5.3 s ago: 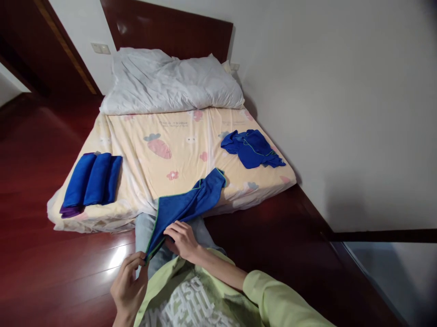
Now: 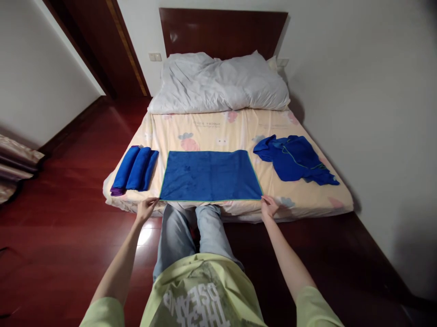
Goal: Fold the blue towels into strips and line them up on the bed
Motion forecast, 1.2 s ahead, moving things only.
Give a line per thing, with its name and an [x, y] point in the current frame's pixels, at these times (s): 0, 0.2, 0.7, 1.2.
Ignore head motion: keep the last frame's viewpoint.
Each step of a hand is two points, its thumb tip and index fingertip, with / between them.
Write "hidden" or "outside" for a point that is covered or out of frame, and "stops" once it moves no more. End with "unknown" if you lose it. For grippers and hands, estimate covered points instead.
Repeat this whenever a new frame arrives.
left hand: [159, 200]/[159, 200] [160, 202]/[160, 202] [163, 206]/[164, 205] [179, 226]/[170, 215]
right hand: [261, 197]/[262, 197] [262, 199]/[263, 199] [261, 201]/[262, 202] [225, 207]/[227, 208]

